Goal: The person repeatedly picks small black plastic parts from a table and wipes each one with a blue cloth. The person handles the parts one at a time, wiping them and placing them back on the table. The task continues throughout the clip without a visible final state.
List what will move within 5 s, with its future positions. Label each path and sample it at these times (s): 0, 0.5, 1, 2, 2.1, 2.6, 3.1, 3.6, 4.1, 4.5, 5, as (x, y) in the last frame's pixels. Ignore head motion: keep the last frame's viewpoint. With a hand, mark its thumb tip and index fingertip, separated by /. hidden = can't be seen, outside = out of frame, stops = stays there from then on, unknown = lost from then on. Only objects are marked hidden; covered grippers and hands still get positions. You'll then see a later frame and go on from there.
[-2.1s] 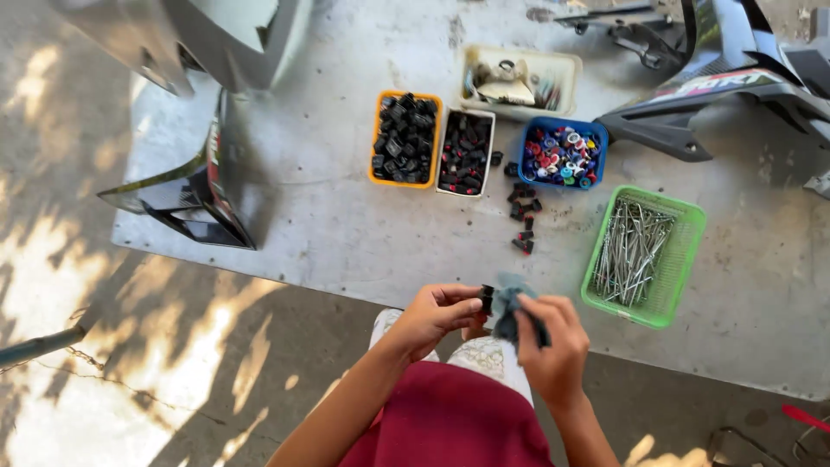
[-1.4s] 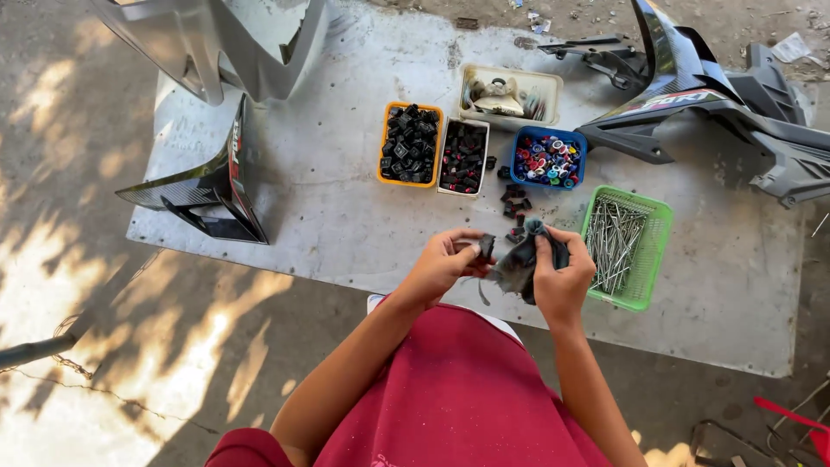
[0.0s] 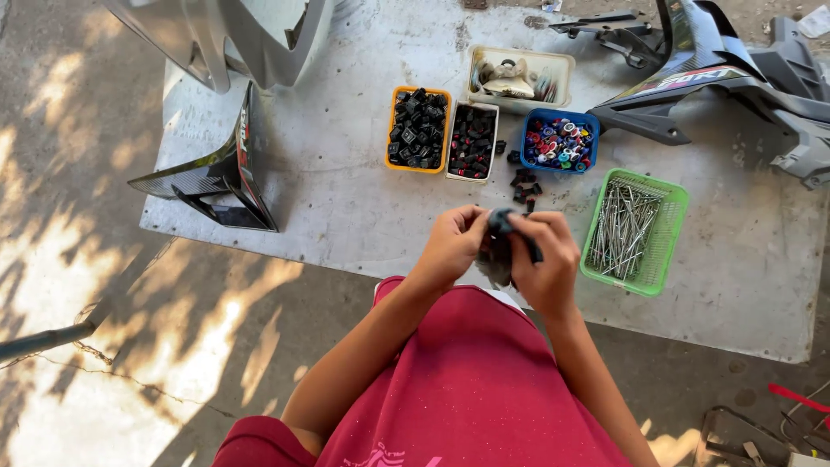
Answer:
blue cloth: (502, 246) (511, 252) (515, 239) (524, 227) (524, 233) (467, 229) (472, 234) (478, 235) (491, 238) (493, 242) (503, 245)
small black plastic switch with red tip: (489, 237) (498, 244) (498, 229) (496, 210) (489, 202) (457, 226) (456, 132) hidden hidden hidden hidden
small black plastic switch with red tip: hidden hidden hidden hidden hidden hidden hidden (502, 172) (476, 197) (473, 239) (486, 224)
left hand: (490, 215)/(500, 224) (495, 220)/(506, 230) (501, 216)/(513, 221) (495, 203)/(500, 200) (479, 193)/(484, 194) (459, 204)/(462, 213) (466, 131)/(460, 131) (498, 186)/(497, 172) (491, 199)/(485, 198) (466, 232)/(475, 234) (479, 214)/(489, 213)
right hand: (513, 229)/(510, 220) (519, 232)/(521, 226) (509, 223)/(516, 216) (533, 201)/(528, 188) (535, 208)/(532, 194) (474, 217)/(476, 211) (486, 229)/(488, 223) (496, 229)/(495, 225) (503, 231)/(506, 228) (504, 229)/(503, 223) (504, 219)/(506, 212)

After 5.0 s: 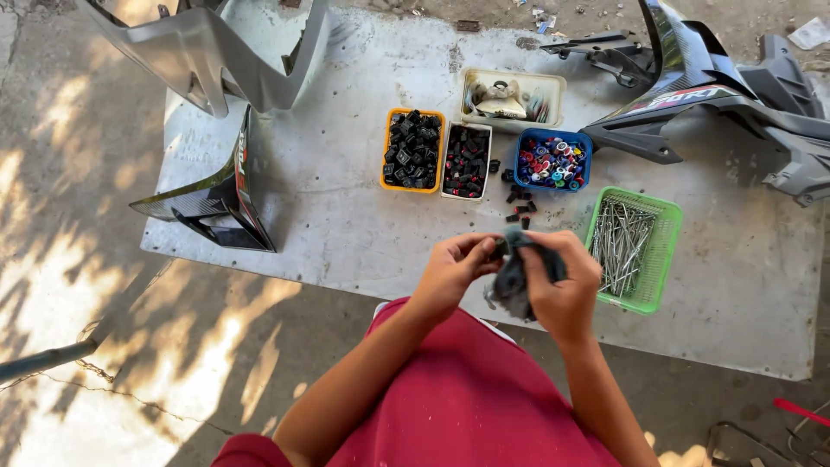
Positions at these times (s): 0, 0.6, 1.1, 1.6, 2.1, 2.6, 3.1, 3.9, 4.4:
blue cloth: (519, 272) (529, 268) (498, 271) (498, 225) (500, 205) (507, 183) (534, 196) (539, 215) (535, 244)
small black plastic switch with red tip: (498, 249) (504, 236) (485, 249) hidden hidden hidden (514, 147) (518, 194) (508, 214)
left hand: (491, 240)/(500, 238) (497, 230)/(504, 223) (477, 249)/(487, 238) (476, 227)/(478, 207) (483, 194)/(488, 174) (496, 157)/(505, 136) (502, 157)/(511, 128) (512, 201)/(516, 181) (507, 226)/(512, 196)
right hand: (519, 245)/(521, 238) (549, 237)/(551, 230) (505, 262)/(508, 252) (499, 222)/(496, 216) (511, 196)/(512, 187) (519, 175)/(524, 162) (550, 173)/(553, 154) (558, 182)/(561, 172) (531, 218)/(532, 205)

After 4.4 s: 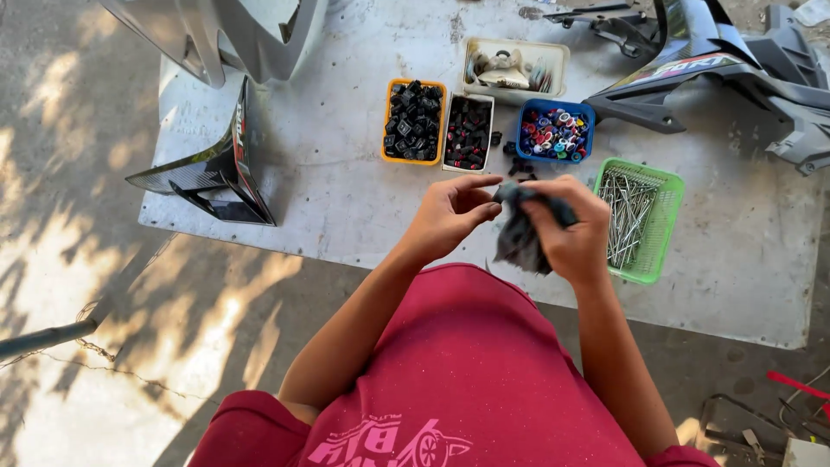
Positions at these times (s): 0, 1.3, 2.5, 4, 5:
blue cloth: (524, 227) (474, 270) (499, 228) (522, 218) (493, 247)
small black plastic switch with red tip: (498, 197) (468, 212) hidden hidden hidden
small black plastic switch with red tip: hidden (505, 175) (486, 202) (506, 205) (497, 210)
left hand: (497, 210)/(502, 180) (468, 214)/(467, 210) (499, 206)/(500, 201) (508, 195)/(525, 200) (495, 210)/(501, 198)
right hand: (520, 201)/(521, 189) (494, 240)/(489, 243) (510, 217)/(513, 213) (522, 204)/(522, 198) (502, 221)/(492, 214)

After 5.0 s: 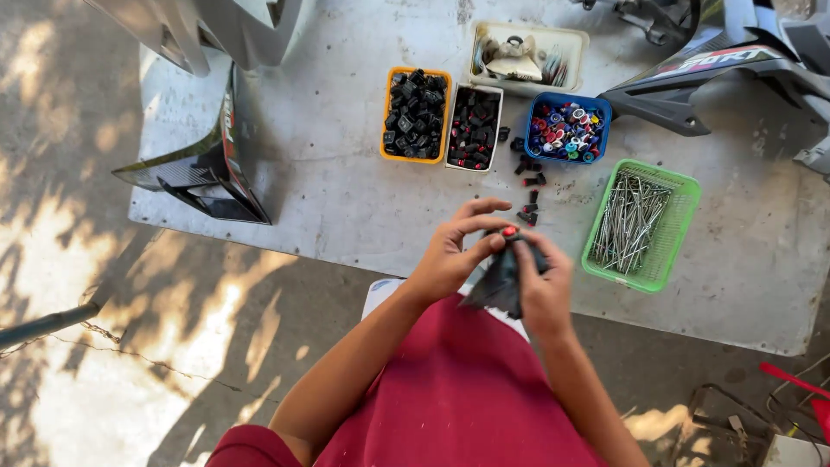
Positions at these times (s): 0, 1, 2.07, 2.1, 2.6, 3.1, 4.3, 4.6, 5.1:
blue cloth: (503, 276) (503, 251) (523, 272) (524, 270) (517, 287) (515, 292) (531, 265) (541, 260) (518, 281)
small black plastic switch with red tip: (529, 208) (529, 208) (494, 236) (500, 238) (507, 231) (499, 217) (516, 214) (519, 221) (524, 244)
left hand: (506, 240)/(514, 225) (510, 187)/(510, 185) (495, 238)/(487, 235) (500, 243)/(492, 239) (512, 234)/(501, 230) (496, 216)/(495, 205) (515, 214)/(521, 200) (514, 215)/(520, 204) (518, 249)/(511, 199)
right hand: (515, 246)/(503, 238) (512, 240)/(508, 239) (533, 252)/(533, 240) (541, 245)/(542, 235) (522, 272)/(513, 263) (522, 273)/(515, 264) (534, 245)/(532, 229) (555, 240)/(553, 226) (532, 250)/(525, 248)

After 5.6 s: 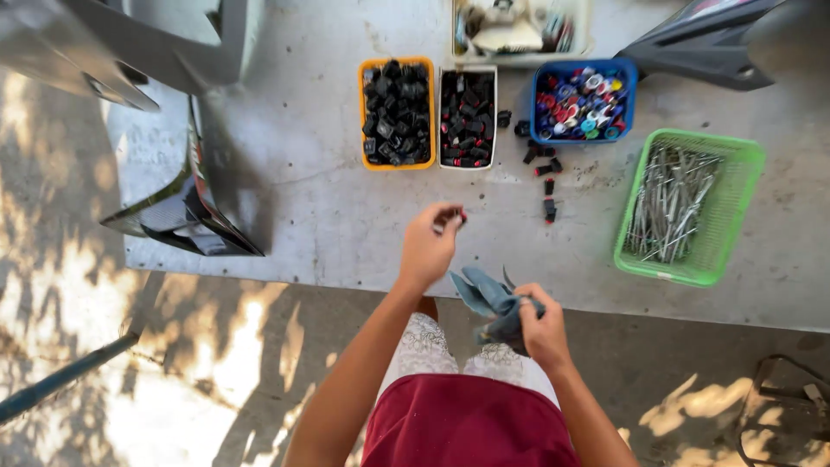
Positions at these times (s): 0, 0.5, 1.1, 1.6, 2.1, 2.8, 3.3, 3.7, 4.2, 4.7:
blue cloth: (497, 307) (521, 255) (532, 249) (583, 253) (526, 356) (575, 366) (597, 390) (573, 403) (580, 441) (621, 377)
small black plastic switch with red tip: (458, 217) (457, 89) hidden hidden hidden hidden hidden hidden hidden hidden
small black plastic switch with red tip: (529, 156) (529, 156) (519, 171) (516, 263) (511, 268) (533, 251) (538, 244) (550, 245) (540, 257) (537, 292)
left hand: (459, 220)/(462, 210) (463, 96)/(462, 87) (534, 170)/(530, 161) (524, 265)/(526, 253) (513, 296)/(519, 281) (542, 294)/(551, 281) (558, 312)/(548, 269) (572, 325)/(570, 287) (543, 338)/(545, 311) (545, 382)/(541, 314)
right hand: (524, 304)/(512, 302) (532, 247)/(542, 247) (570, 239)/(565, 247) (539, 267)/(541, 263) (540, 321)/(534, 325) (543, 355)/(559, 334) (593, 360)/(590, 353) (606, 350)/(578, 339) (604, 400)/(564, 388) (597, 360)/(585, 348)

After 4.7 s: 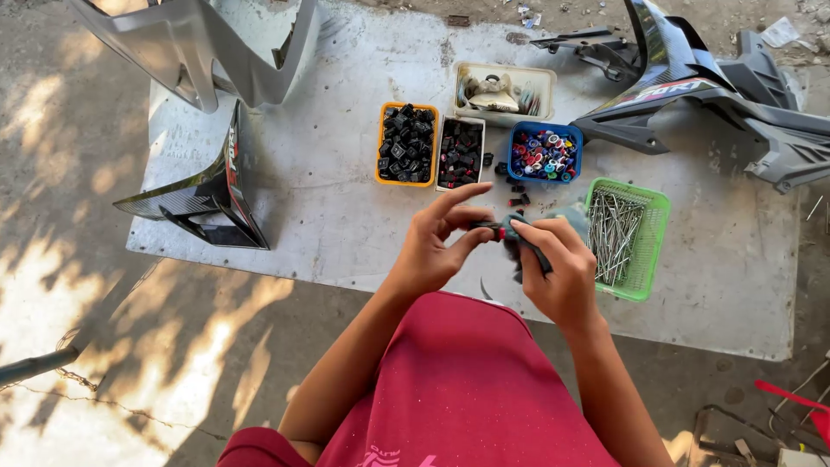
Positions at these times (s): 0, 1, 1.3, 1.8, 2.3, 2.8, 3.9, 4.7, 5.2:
blue cloth: (532, 243) (480, 251) (480, 248) (490, 247) (502, 253) (490, 265) (529, 246) (502, 265) (515, 265)
small black plastic switch with red tip: (490, 232) (413, 160) hidden hidden hidden hidden hidden hidden hidden
small black plastic switch with red tip: (503, 236) (503, 236) (503, 236) (498, 229) (479, 271) (476, 270) (486, 238) (486, 249) (498, 247)
left hand: (489, 236)/(487, 184) (416, 159)/(413, 157) (418, 153)/(416, 159) (496, 223)/(495, 210) (479, 254)/(487, 245) (479, 262)/(481, 249) (493, 259)/(499, 225) (481, 271)/(500, 251) (502, 267)/(518, 238)
right hand: (520, 237)/(512, 224) (483, 248)/(483, 238) (479, 248)/(477, 238) (504, 249)/(511, 242) (497, 261)/(503, 246) (497, 252)/(493, 245) (544, 230)/(531, 216) (508, 265)/(489, 252) (529, 247)/(520, 228)

